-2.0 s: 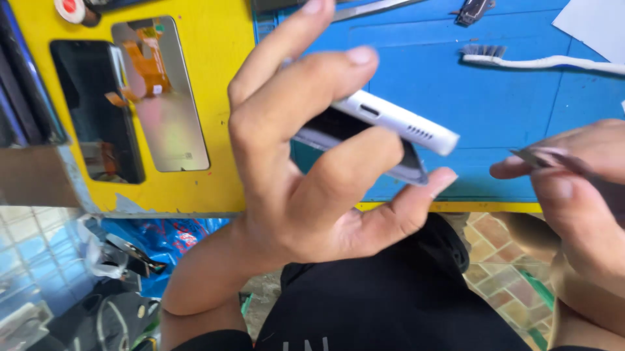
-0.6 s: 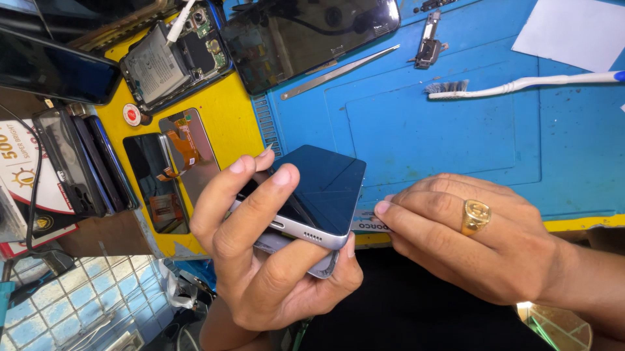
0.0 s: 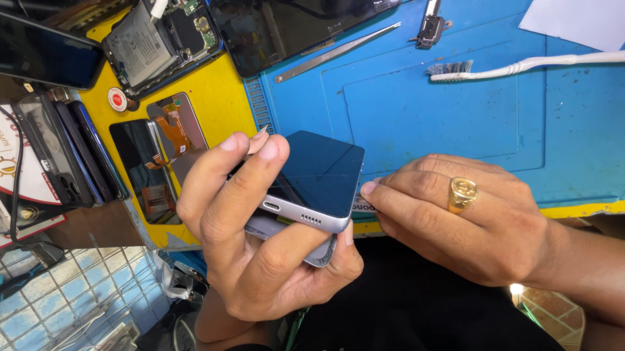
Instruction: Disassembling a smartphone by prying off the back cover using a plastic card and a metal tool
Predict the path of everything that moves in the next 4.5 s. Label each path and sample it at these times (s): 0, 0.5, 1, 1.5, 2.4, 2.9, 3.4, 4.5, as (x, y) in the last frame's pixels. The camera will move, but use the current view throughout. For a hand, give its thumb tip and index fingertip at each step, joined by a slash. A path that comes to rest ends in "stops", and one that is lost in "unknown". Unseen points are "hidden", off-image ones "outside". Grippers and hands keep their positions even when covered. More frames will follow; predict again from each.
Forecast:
double-edge razor blade: (364, 203) (364, 201) (371, 194) (366, 196) (370, 193) (366, 195) (364, 196) (369, 189)
left hand: (343, 230)/(317, 219) (339, 228)/(325, 216) (335, 232)/(327, 212) (332, 230)/(328, 207) (351, 224)/(309, 220) (330, 213)/(309, 219) (322, 214)/(305, 227) (320, 228)/(304, 223)
right hand: (383, 220)/(369, 193) (376, 207)/(368, 187) (386, 204)/(376, 186) (375, 197)/(366, 184) (373, 192)/(371, 182) (377, 202)/(370, 188) (378, 204)/(364, 184) (381, 190)/(373, 181)

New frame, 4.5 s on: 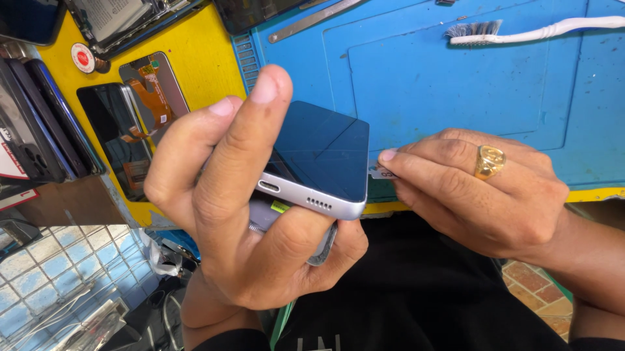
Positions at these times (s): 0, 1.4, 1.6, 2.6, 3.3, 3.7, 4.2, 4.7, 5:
silver smartphone with loose back cover: (308, 163) (305, 163) (307, 162) (319, 157) (303, 146) (279, 134) (276, 220) (270, 225) (260, 233)
double-edge razor blade: (382, 168) (379, 162) (384, 160) (387, 151) (385, 152) (381, 158) hidden hidden hidden
left hand: (331, 215)/(308, 207) (334, 222)/(309, 206) (334, 224)/(313, 204) (404, 156)/(321, 182) (359, 160)/(323, 163) (261, 134)/(303, 142) (336, 237)/(304, 247) (292, 264)/(305, 258) (290, 285)/(301, 269)
right hand: (397, 169)/(387, 158) (385, 167)/(383, 153) (388, 163)/(387, 151) (404, 171)/(404, 150) (403, 173)/(407, 152) (396, 179)/(399, 161) (363, 188)/(360, 178) (416, 141)/(405, 149) (379, 144)/(396, 200)

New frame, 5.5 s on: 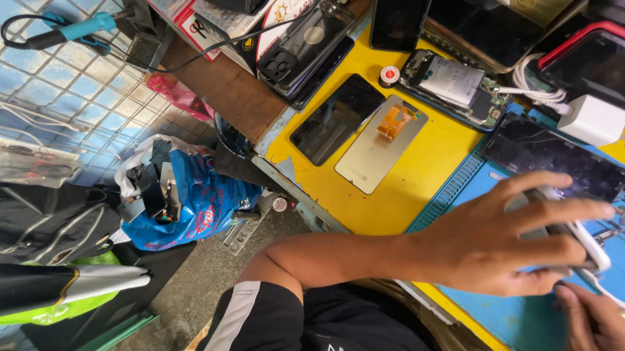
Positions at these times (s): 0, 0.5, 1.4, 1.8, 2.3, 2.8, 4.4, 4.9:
silver smartphone with loose back cover: (566, 229) (413, 208) (418, 229) (523, 258) (597, 280) (592, 248) (585, 242) (580, 243)
double-edge razor blade: hidden (553, 292) (553, 292) (553, 292) (553, 292) (545, 281) (528, 289) (524, 272)
clear phone case with black rim: (305, 47) (305, 47) (443, 80) outside outside hidden hidden hidden
left hand: (565, 262)/(570, 257) (449, 244)/(416, 225) (453, 259)/(417, 246) (534, 296)/(496, 263) (610, 310)/(594, 300) (608, 281)/(603, 266) (588, 273)/(592, 265) unknown
right hand: (564, 288)/(564, 282) (436, 126)/(441, 107) (436, 104)/(462, 95) outside outside (587, 308)/(606, 297) (563, 296)/(588, 280) (584, 300)/(585, 280)

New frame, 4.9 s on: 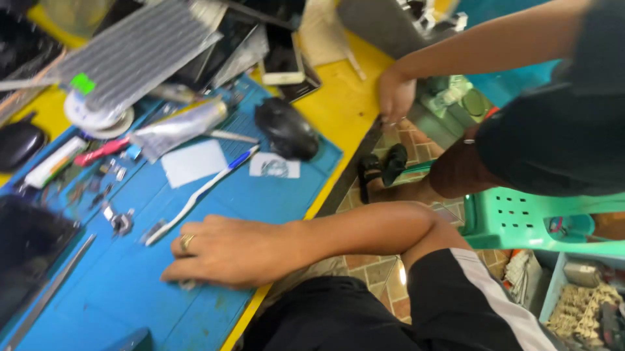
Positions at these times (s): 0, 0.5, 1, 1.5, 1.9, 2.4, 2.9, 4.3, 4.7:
double-edge razor blade: (187, 284) (204, 289) (222, 294) (179, 343) outside outside (170, 350) stops
right hand: (188, 281)/(166, 277) (211, 295)/(158, 322) (209, 303)/(180, 304) (154, 345)/(140, 337) outside outside outside outside outside/(127, 348)

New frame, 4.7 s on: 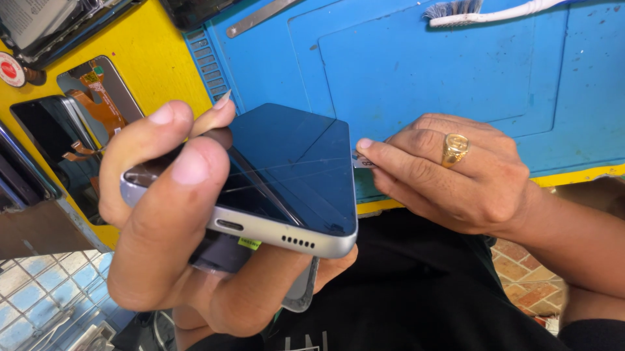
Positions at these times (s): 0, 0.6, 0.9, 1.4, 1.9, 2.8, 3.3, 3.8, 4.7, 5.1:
left hand: (210, 170)/(180, 165) (227, 159)/(180, 148) (206, 155)/(154, 142) (220, 153)/(162, 131) (214, 159)/(144, 133) (252, 198)/(183, 181) (199, 188)/(183, 173) (248, 197)/(174, 165) (195, 200)/(164, 164) (207, 204)/(176, 175)

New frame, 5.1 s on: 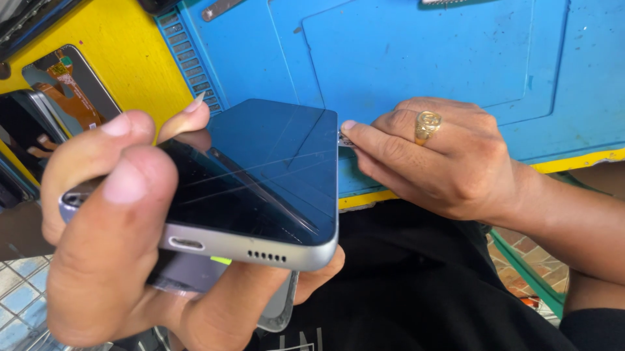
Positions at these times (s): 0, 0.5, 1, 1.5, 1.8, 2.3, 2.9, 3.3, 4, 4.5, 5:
silver smartphone with loose back cover: (232, 185) (229, 183) (225, 182) (232, 183) (231, 184) (228, 185) (227, 187) (227, 185) (240, 178) (220, 212) (295, 297)
double-edge razor blade: (346, 138) (346, 135) (343, 133) (347, 138) (345, 133) (345, 131) (344, 133) (343, 132) (362, 131) (443, 113) (441, 167)
left hand: (170, 202)/(129, 172) (116, 188)/(111, 140) (136, 183)/(113, 141) (148, 177)/(123, 152) (149, 183)/(115, 158) (157, 193)/(116, 174) (135, 185)/(101, 162) (88, 198)/(60, 169) (142, 144)/(125, 102) (263, 263)/(209, 228) outside
right hand: (356, 146)/(351, 128) (358, 144)/(352, 123) (356, 139)/(355, 121) (364, 140)/(361, 123) (356, 136)/(354, 122) (359, 131)/(357, 119) (356, 139)/(356, 122) (355, 135)/(354, 120) (367, 144)/(373, 126) (437, 140)/(441, 119) (443, 177)/(452, 151)

